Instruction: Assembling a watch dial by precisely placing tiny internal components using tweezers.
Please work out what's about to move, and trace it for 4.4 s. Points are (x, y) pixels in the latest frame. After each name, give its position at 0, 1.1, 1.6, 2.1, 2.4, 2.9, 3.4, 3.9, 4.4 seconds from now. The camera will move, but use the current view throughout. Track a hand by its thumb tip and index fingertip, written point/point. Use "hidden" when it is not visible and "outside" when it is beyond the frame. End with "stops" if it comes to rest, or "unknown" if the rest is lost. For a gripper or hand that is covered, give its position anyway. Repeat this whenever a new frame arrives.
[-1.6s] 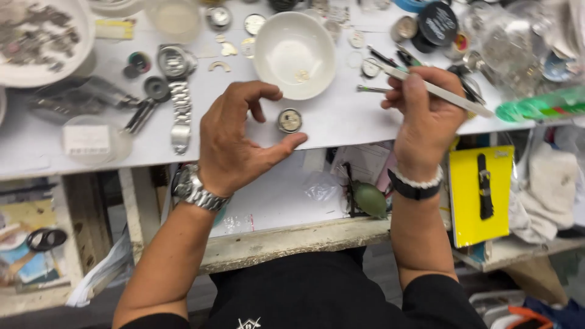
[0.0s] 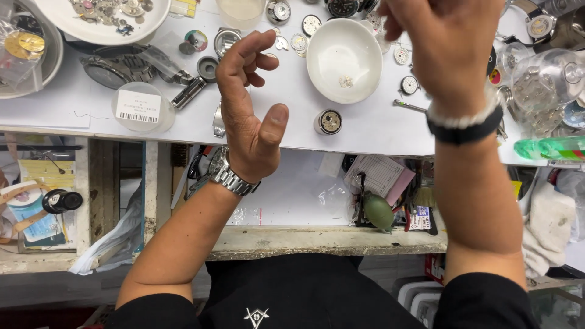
metal tweezers: hidden (344, 33) (330, 14) (351, 14) (346, 21) (348, 30) (455, 57) (393, 125) (408, 122)
small white bowl: (344, 60) (344, 60) (344, 60) (344, 60) (344, 60) (344, 60) (344, 60) (368, 69) (390, 74)
left hand: (280, 110)/(260, 45) (270, 105)/(254, 43) (270, 104)/(254, 43) (272, 104)/(256, 43) (275, 104)/(258, 45) (276, 102)/(260, 44) (315, 116)/(291, 63) (338, 132)/(340, 88) (335, 132)/(336, 84)

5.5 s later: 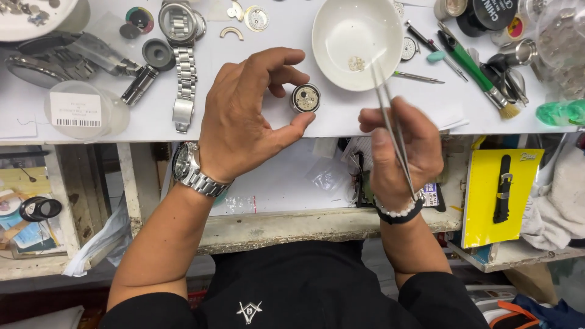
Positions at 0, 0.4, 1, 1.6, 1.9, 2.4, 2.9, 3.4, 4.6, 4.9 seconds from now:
metal tweezers: (393, 128) (354, 148) (376, 145) (367, 150) (366, 151) (396, 135) (368, 150) (361, 150) stops
right hand: (381, 131)/(400, 103) (340, 145)/(348, 131) (358, 131)/(367, 119) (348, 144)/(354, 129) (346, 142)/(351, 131) (376, 121)/(383, 109) (348, 142)/(355, 128) (344, 142)/(348, 130) stops

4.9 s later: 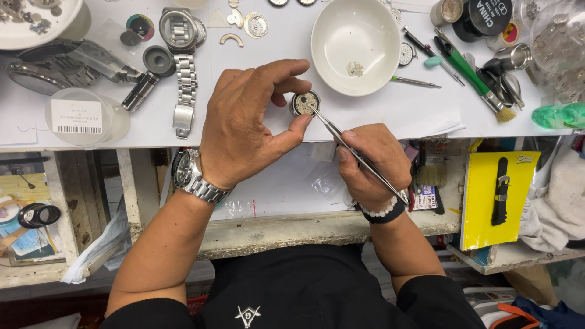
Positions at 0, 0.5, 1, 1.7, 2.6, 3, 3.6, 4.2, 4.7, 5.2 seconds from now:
metal tweezers: (358, 156) (359, 155) (363, 154) (376, 150) (347, 154) (345, 155) (347, 152) (344, 156) (394, 174) (381, 164)
left hand: (306, 116)/(301, 69) (307, 116)/(302, 69) (306, 115)/(301, 68) (309, 115)/(299, 64) (309, 114)/(307, 59) (307, 113)/(308, 60) (309, 115)/(308, 67) (305, 109)/(304, 104) (307, 117)/(303, 64) (313, 125)/(296, 57)
right hand: (342, 147)/(347, 137) (341, 146)/(346, 135) (346, 144)/(350, 133) (361, 140)/(370, 126) (337, 145)/(335, 138) (336, 144)/(335, 139) (336, 143)/(334, 136) (336, 144)/(333, 137) (376, 172)/(383, 151) (373, 192)/(390, 170)

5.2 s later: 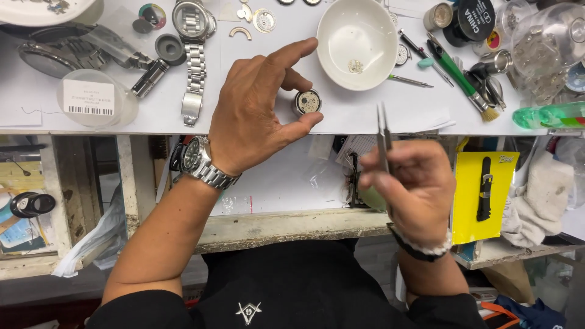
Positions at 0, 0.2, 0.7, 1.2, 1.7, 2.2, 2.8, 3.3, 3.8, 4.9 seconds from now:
metal tweezers: (384, 151) (359, 137) (331, 113) (329, 115) (321, 110) (375, 76) (407, 96) (407, 105) (414, 106) (414, 106)
small screwdriver with green band: (411, 80) (411, 80) (411, 80) (411, 80) (411, 80) (411, 80) (411, 80) (411, 80) (429, 64) (397, 89)
left hand: (319, 115)/(309, 47) (321, 120)/(308, 46) (314, 116)/(306, 47) (314, 116)/(307, 50) (316, 114)/(307, 77) (319, 114)/(312, 57) (311, 114)/(310, 46) (321, 112)/(313, 45) (318, 111)/(309, 44) (317, 111)/(307, 44)
right hand: (375, 178)/(393, 156) (353, 143)/(354, 114) (337, 116)/(336, 101) (336, 116)/(336, 105) (338, 113)/(335, 106) (390, 80)/(391, 70) (406, 103)/(408, 85) (409, 99)/(411, 88) (428, 69)/(432, 68) (395, 87)/(435, 71)

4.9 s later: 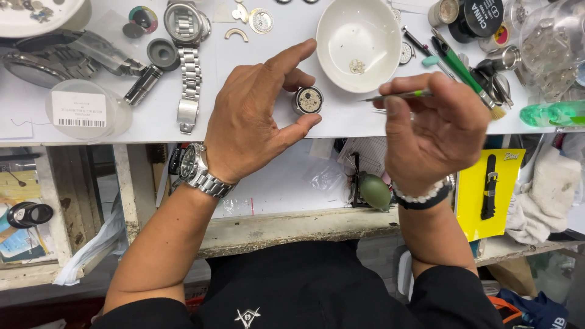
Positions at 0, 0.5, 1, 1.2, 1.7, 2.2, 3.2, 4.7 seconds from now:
small screwdriver with green band: (402, 96) (341, 96) (327, 100) (326, 100) (326, 101) (324, 103) (325, 101) (322, 106)
right hand: (399, 93)/(443, 78) (341, 97)/(368, 78) (329, 100)/(350, 88) (327, 100)/(348, 90) (326, 102)/(345, 91) (326, 101)/(341, 94) (330, 100)/(343, 88) (327, 103)/(341, 95)

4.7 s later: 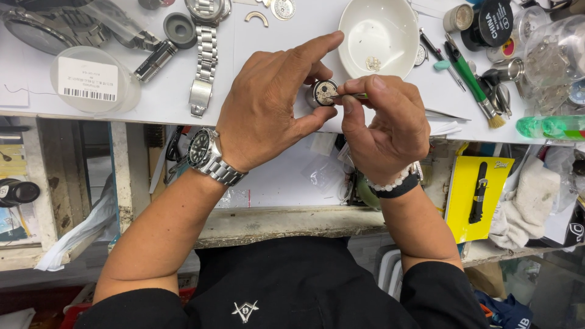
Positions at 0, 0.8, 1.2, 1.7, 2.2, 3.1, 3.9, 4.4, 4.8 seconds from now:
small screwdriver with green band: (353, 96) (364, 93) (357, 95) (354, 96) (347, 94) (347, 94) (349, 91) (350, 91) (367, 84)
right hand: (353, 95)/(376, 86) (365, 97)/(401, 80) (360, 102)/(390, 82) (356, 102)/(382, 85) (349, 96)/(371, 79) (351, 93)/(370, 77) (353, 91)/(373, 73) (351, 93)/(376, 69) (373, 88)/(408, 60)

